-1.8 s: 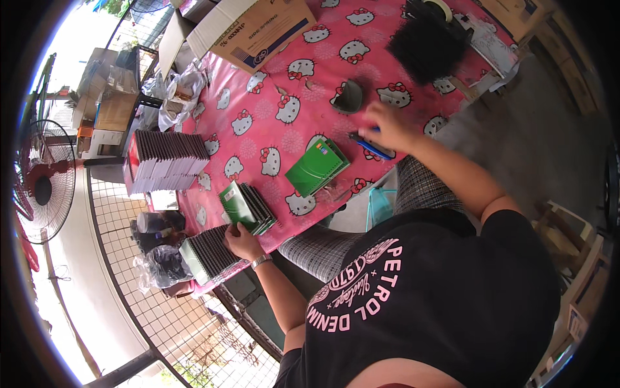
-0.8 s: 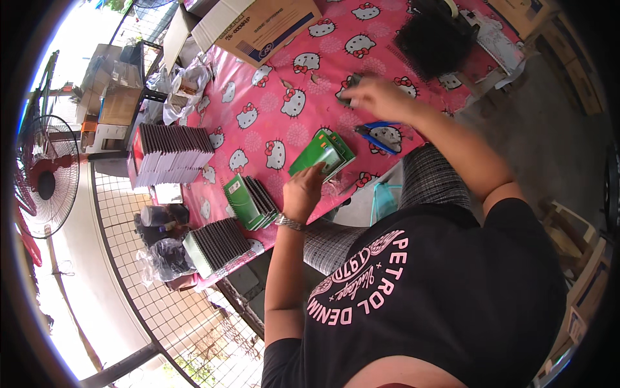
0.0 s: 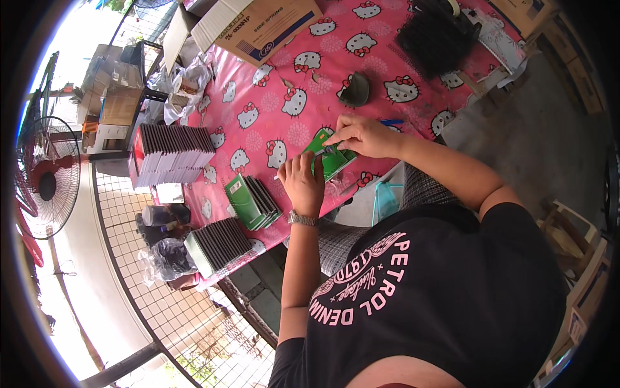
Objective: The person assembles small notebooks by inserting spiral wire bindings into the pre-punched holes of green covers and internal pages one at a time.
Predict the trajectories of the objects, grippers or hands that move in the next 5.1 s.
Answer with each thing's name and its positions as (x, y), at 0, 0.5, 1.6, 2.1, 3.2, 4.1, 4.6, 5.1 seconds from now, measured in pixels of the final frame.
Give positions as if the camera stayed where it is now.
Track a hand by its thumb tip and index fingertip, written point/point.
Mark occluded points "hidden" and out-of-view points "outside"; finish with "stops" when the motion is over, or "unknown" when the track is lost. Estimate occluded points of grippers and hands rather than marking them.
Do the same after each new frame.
blue-handled pliers: (390, 124) (390, 124) (390, 124) (390, 124) (368, 133) (351, 157) (400, 127) (400, 127)
dark curved rubber pad: (355, 90) (355, 90) (325, 134) (306, 151) (353, 96) stops
green notebook: (322, 158) (323, 159) (322, 162) (320, 166) (321, 156) (283, 169) (241, 200) (241, 200)
black spiral wire: (330, 147) (327, 150) (315, 160) (311, 160) (309, 142) (283, 166) hidden hidden
left hand: (318, 158)/(311, 153) (325, 157)/(317, 147) (317, 164)/(305, 159) (304, 170)/(291, 164) (295, 162)/(292, 158) (263, 181)/(259, 173) (322, 169)/(311, 157) (313, 162)/(311, 153)
right hand: (342, 147)/(327, 143) (336, 153)/(322, 143) (328, 154)/(313, 153) (316, 148)/(303, 150) (373, 138)/(371, 105) (360, 170)/(353, 148) (399, 60)/(397, 55) (341, 138)/(332, 133)

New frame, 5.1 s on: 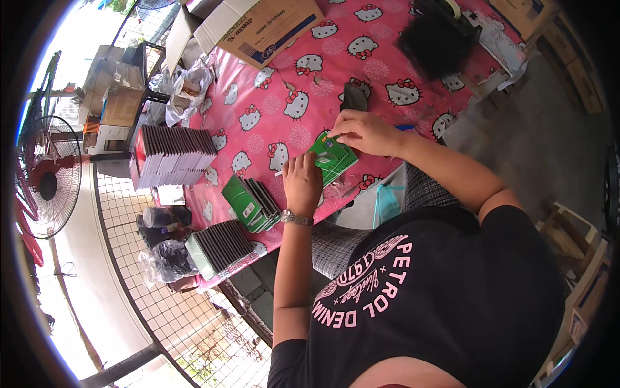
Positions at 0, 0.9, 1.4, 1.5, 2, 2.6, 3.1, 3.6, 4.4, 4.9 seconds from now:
dark curved rubber pad: (356, 97) (356, 97) (356, 97) (356, 97) (356, 97) (356, 97) (329, 155) (323, 139) (300, 161) (357, 101)
black spiral wire: (329, 142) (331, 153) (326, 151) (326, 152) (332, 156) (330, 158) (323, 160) (317, 161) (318, 161) (313, 156)
left hand: (315, 165)/(313, 156) (323, 160)/(319, 154) (323, 160)/(318, 154) (323, 161)/(318, 155) (327, 163)/(322, 158) (327, 163)/(321, 155) (327, 169)/(313, 162) (307, 170)/(296, 163) (307, 171)/(295, 164) (298, 168)/(291, 162)
right hand: (343, 142)/(333, 137) (339, 151)/(328, 146) (340, 149)/(329, 146) (340, 148)/(330, 146) (346, 154)/(332, 151) (335, 153)/(325, 144) (340, 151)/(325, 149) (328, 152)/(317, 147) (312, 158)/(302, 159) (363, 118)/(360, 86)

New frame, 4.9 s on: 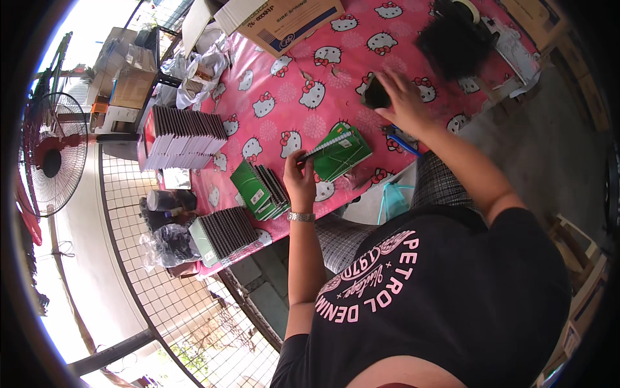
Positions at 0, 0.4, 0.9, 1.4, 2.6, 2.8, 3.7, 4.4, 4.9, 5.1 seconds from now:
blue-handled pliers: (401, 142) (349, 173) (325, 173) (400, 130) (415, 123) (415, 123) (415, 123) (415, 123) (386, 140) (374, 148)
dark curved rubber pad: (376, 93) (372, 93) (372, 93) (372, 93) (372, 93) (372, 93) (366, 100) (343, 128) (326, 143) (324, 149)
green notebook: (334, 151) (335, 146) (336, 143) (246, 188) stops
black spiral wire: hidden hidden hidden hidden (344, 141) (344, 143) (339, 151) (335, 153) (337, 151) (340, 150)
left hand: (311, 157)/(304, 150) (307, 156)/(305, 151) (304, 163)/(302, 156) (244, 207)/(239, 207) (333, 153)/(323, 149) (334, 150)/(322, 149) (337, 153)/(329, 144) (326, 159)/(314, 151) stops
right hand: (379, 112)/(379, 79) (359, 186)/(349, 156) (332, 185)/(323, 167) (405, 122)/(405, 109) (356, 137)/(346, 133) (359, 140)/(346, 138) (361, 111)/(358, 98) (346, 144)/(330, 141) (331, 147)/(317, 146) (335, 151)/(323, 148)

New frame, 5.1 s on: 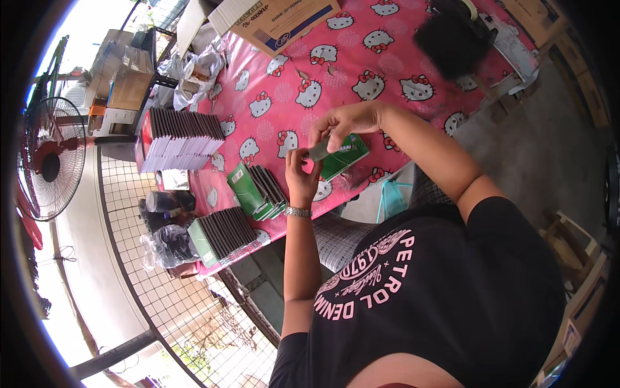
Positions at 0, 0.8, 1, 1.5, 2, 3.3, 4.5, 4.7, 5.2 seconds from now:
blue-handled pliers: (372, 147) (332, 173) (318, 177) (339, 177) (417, 128) stops
dark curved rubber pad: (320, 149) (376, 88) stops
green notebook: (338, 157) (329, 145) (328, 142) (325, 149) (242, 187) (246, 193) stops
green notebook: hidden hidden hidden hidden (339, 152) (345, 152) (346, 150) (345, 151) (348, 145)
black spiral wire: (336, 149) (319, 137) (317, 136) (316, 141) hidden hidden hidden hidden hidden
left hand: (320, 159)/(308, 151) (307, 155)/(302, 149) (304, 161)/(302, 155) (295, 164)/(293, 157) (271, 155)/(259, 146) (338, 151)/(332, 146) (339, 148)/(332, 144) (339, 148)/(332, 144) (347, 150)/(341, 139)
right hand: (331, 151)/(319, 148) (350, 184)/(340, 154) (336, 186)/(322, 160) (345, 177)/(336, 163) (416, 62)/(418, 54) (352, 144)/(343, 141) (354, 138)/(351, 132) (353, 142)/(348, 133) (356, 144)/(347, 126)

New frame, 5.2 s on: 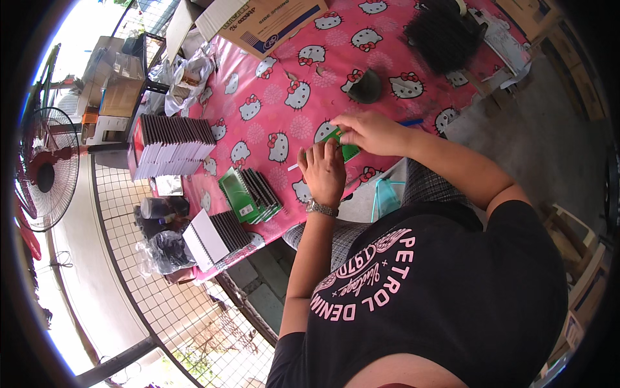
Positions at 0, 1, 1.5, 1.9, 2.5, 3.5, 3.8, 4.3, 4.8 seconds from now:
blue-handled pliers: (411, 123) (411, 123) (411, 123) (411, 123) (411, 123) (308, 183) (323, 186) (392, 123) (392, 123)
dark curved rubber pad: (365, 86) (334, 134) (326, 142) (316, 137) (316, 134) (356, 86) stops
green notebook: (339, 145) (333, 158) (329, 159) (329, 156) (328, 158) (322, 141) (317, 145) (236, 193) (235, 196)
black spiral wire: (339, 137) (331, 150) (317, 153) (322, 150) (322, 151) (312, 138) (308, 141) hidden hidden
left hand: (337, 150)/(331, 139) (333, 157)/(320, 149) (312, 163)/(302, 155) (310, 160)/(302, 152) (310, 158)/(301, 151) (302, 164)/(300, 157) (294, 169)/(291, 162) (237, 210)/(231, 207) (337, 171)/(339, 157)
right hand: (346, 144)/(336, 126) (346, 146)/(340, 134) (342, 144)/(331, 142) (331, 134)/(323, 135) (318, 145)/(316, 142) (324, 182)/(314, 163) (322, 176)/(314, 163) (413, 61)/(416, 56) (411, 52)/(401, 41)

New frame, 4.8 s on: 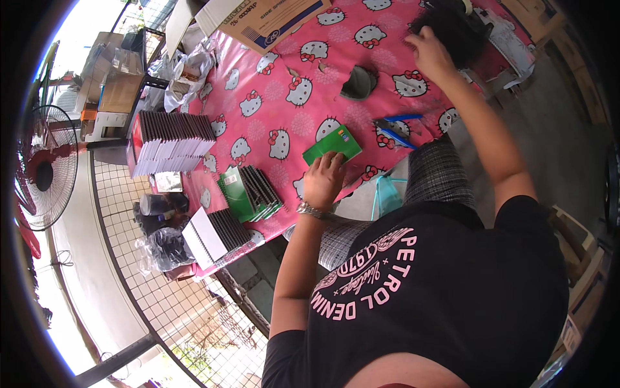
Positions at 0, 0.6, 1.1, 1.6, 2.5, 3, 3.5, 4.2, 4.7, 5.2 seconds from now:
blue-handled pliers: (394, 128) (394, 128) (394, 128) (394, 128) (394, 128) (394, 128) (394, 128) (394, 128) (394, 128) (359, 167)
dark curved rubber pad: (359, 83) (359, 83) (359, 83) (359, 83) (328, 143) (318, 137) (310, 145) (305, 144) (324, 105) (354, 92)
green notebook: (332, 146) (335, 151) (337, 149) (338, 146) (333, 157) (328, 159) (328, 157) (328, 156) (325, 155) (327, 151)
black spiral wire: hidden (339, 139) (342, 140) (342, 141) (329, 153) (326, 153) (327, 150) (328, 152) (322, 150) (318, 138)
left hand: (338, 170)/(340, 155) (329, 149)/(320, 145) (329, 150)/(320, 146) (340, 151)/(334, 139) (326, 161)/(310, 153) (315, 163)/(305, 155) (314, 161)/(304, 154) (313, 160)/(302, 152) (307, 159)/(298, 154) (303, 155)/(301, 152)
right hand: (415, 50)/(404, 39) (349, 135)/(340, 131) (351, 142)/(343, 137) (345, 147)/(338, 131) (337, 151)/(325, 146) (326, 151)/(312, 143) (316, 147)/(316, 147) (312, 149)/(313, 146) (327, 118)/(327, 96) (369, 168)/(362, 140)

